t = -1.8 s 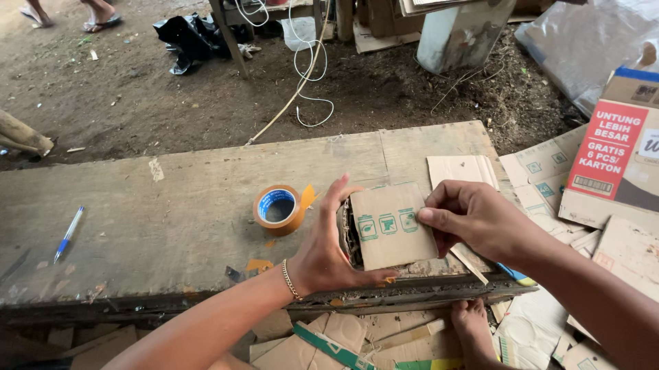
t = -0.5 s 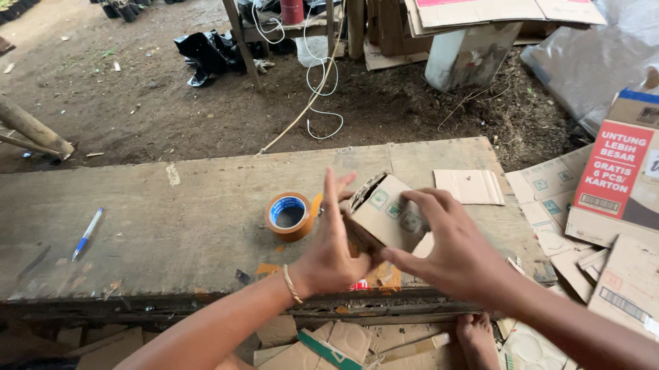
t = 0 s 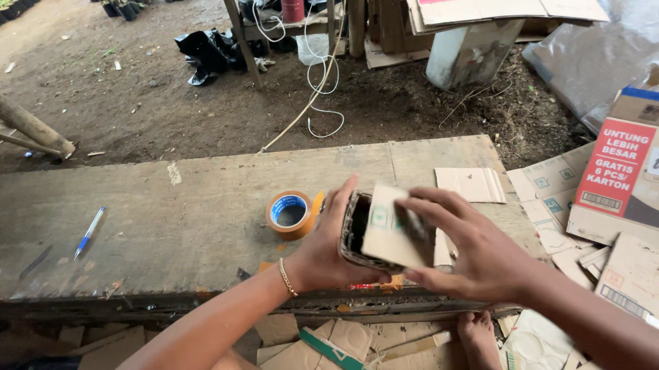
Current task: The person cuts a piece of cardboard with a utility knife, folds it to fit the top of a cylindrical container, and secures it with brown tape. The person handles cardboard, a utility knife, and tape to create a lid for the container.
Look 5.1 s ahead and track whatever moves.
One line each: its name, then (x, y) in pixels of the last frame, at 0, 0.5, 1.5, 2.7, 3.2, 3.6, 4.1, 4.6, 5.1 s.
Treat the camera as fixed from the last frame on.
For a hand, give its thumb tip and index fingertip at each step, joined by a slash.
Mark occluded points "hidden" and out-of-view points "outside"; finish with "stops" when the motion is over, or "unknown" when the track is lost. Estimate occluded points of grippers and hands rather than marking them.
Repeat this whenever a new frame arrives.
square cardboard piece with green icons: (398, 228) (388, 241) (364, 214) (390, 194) (396, 212) (408, 203) (393, 206) (389, 215) (387, 208)
green and brown taped cardboard container: (362, 234) (358, 249) (363, 254) (387, 241) (393, 255) (399, 250) (378, 240) (381, 246) (382, 246)
left hand: (384, 284)/(349, 177) (382, 300)/(353, 185) (359, 241)/(339, 178) (383, 242)/(338, 169) (392, 267)/(371, 181) (416, 263)/(382, 177) (396, 261)/(358, 170) (391, 260)/(361, 180) (393, 259)/(360, 172)
right hand: (410, 277)/(398, 197) (404, 287)/(377, 212) (386, 271)/(406, 179) (406, 213)/(403, 173) (407, 220)/(392, 207) (412, 254)/(389, 186) (402, 252)/(372, 213) (402, 259)/(414, 153) (412, 249)/(391, 184)

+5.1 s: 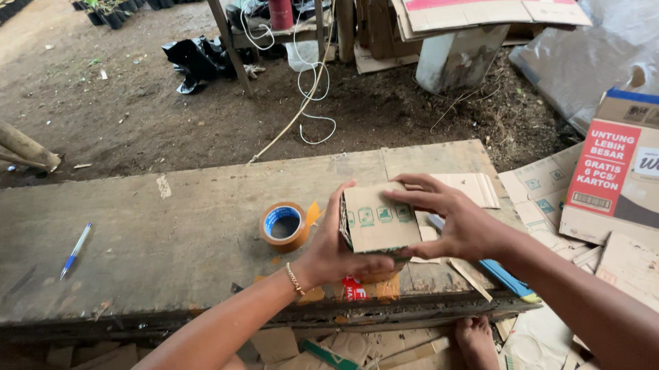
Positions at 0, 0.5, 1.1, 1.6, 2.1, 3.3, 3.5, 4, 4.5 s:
left hand: (389, 269)/(353, 181) (395, 271)/(341, 168) (396, 260)/(340, 167) (390, 261)/(336, 168) (343, 228)/(334, 168) (360, 213)/(350, 177) (357, 213)/(347, 179) (364, 219)/(353, 182) (361, 213)/(352, 179)
right hand: (408, 258)/(384, 193) (420, 259)/(391, 190) (409, 252)/(384, 189) (407, 251)/(385, 186) (403, 198)/(388, 172) (422, 186)/(395, 178) (409, 193)/(400, 174) (404, 198)/(391, 177) (399, 195)/(381, 168)

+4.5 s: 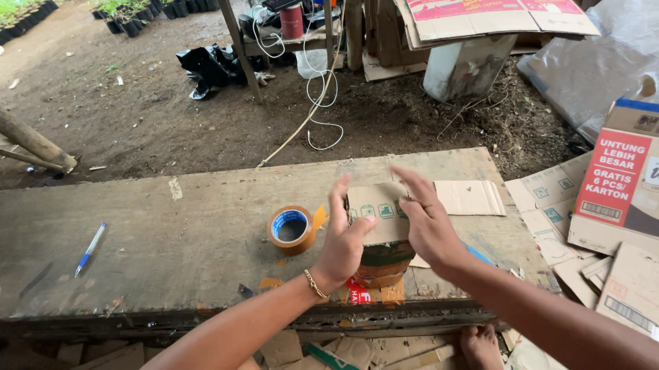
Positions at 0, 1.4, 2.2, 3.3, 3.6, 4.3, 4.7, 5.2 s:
square cardboard piece with green icons: (379, 213) (382, 219) (388, 221) (390, 220) (387, 218) (382, 219) stops
left hand: (367, 219)/(359, 185) (398, 258)/(349, 165) (394, 264)/(358, 176) (393, 261)/(362, 186) (389, 261)/(354, 180) (384, 260)/(341, 174) (322, 207)/(308, 172) (306, 247)/(307, 211)
right hand: (405, 201)/(387, 175) (389, 220)/(370, 189) (407, 261)/(360, 192) (402, 267)/(370, 196) (398, 258)/(372, 194) (395, 266)/(371, 192) (419, 218)/(399, 160) (417, 215)/(407, 173)

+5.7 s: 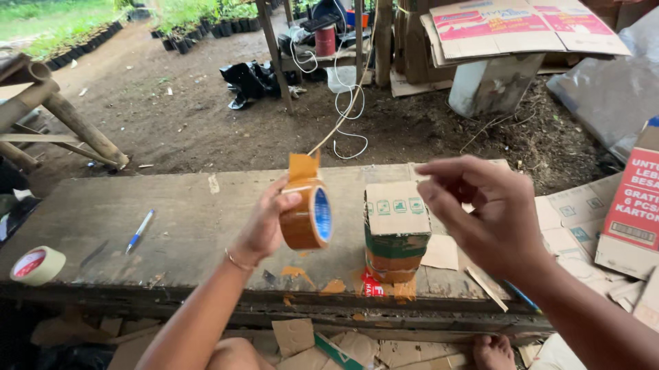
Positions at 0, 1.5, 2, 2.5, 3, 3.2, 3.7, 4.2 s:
brown tape roll with blue core: (306, 215) (340, 189) (379, 192) (415, 191) (408, 181) (394, 181) (421, 182) (410, 189)
left hand: (298, 199)/(312, 176) (323, 189)/(331, 143) (379, 199)/(371, 156) (359, 168)/(375, 168) (364, 178)/(376, 183) (363, 185)/(370, 191) (358, 192)/(362, 197) (369, 200)/(366, 208)
right hand: (426, 186)/(422, 171) (447, 291)/(447, 279) (391, 245)/(399, 183) (447, 223)/(446, 176) (477, 192)/(438, 160) (418, 153)/(420, 167) (412, 152)/(424, 163) (412, 151)/(416, 167)

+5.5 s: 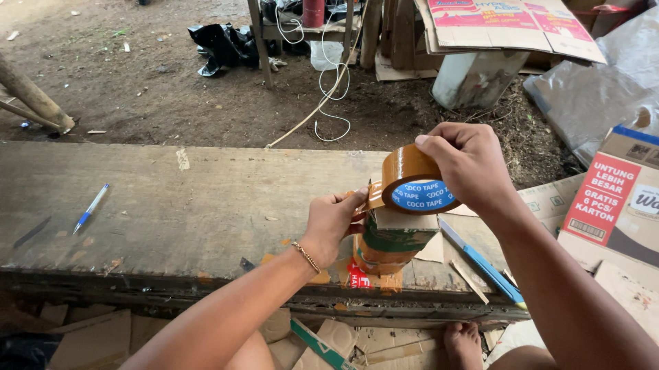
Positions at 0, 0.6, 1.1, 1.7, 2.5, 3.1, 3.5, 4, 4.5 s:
brown tape roll with blue core: (422, 181) (422, 180) (423, 180) (425, 181) (426, 181) (424, 179) (422, 181) (423, 183) (440, 194)
left hand: (365, 190)/(366, 203) (366, 194)/(357, 216) (349, 186)/(331, 180) (362, 188)/(385, 207) (347, 187)/(343, 176) (406, 244)/(352, 191) (397, 261)/(328, 170) (408, 239)/(412, 162) (402, 244)/(413, 164)
right hand: (422, 137)/(419, 156) (422, 137)/(420, 155) (422, 139)/(421, 156) (424, 141)/(425, 159) (426, 139)/(426, 158) (424, 138)/(422, 157) (422, 138)/(423, 159) (429, 144)/(432, 168) (437, 154)/(441, 179)

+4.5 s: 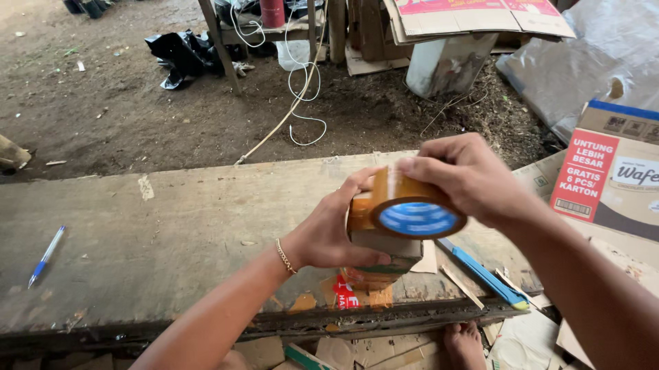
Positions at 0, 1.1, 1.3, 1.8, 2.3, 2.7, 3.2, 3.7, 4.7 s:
square cardboard piece with green icons: (386, 238) (391, 234) (389, 234) (390, 233) (389, 231) (396, 244) (367, 207) (374, 203) (357, 196)
green and brown taped cardboard container: (379, 263) (380, 265) (378, 265) (381, 268) (379, 267) (380, 274) (351, 248) (357, 250) (368, 239)
brown tape roll with blue core: (417, 203) (450, 223) (464, 230) (455, 258) (444, 260) (443, 260) (372, 293) (387, 287) (365, 285)
left hand: (383, 261)/(385, 174) (403, 275)/(410, 170) (402, 276)/(406, 177) (405, 278)/(403, 185) (402, 273)/(410, 189) (412, 270)/(423, 193) (346, 242)/(390, 215) (373, 235)/(399, 228) (404, 212)/(369, 205)
right hand: (409, 161)/(417, 187) (431, 184)/(442, 211) (437, 188)/(449, 218) (451, 225)/(462, 245) (440, 231)/(453, 249) (443, 232)/(449, 251) (389, 279)/(374, 273) (394, 279)/(378, 275) (362, 314)/(365, 294)

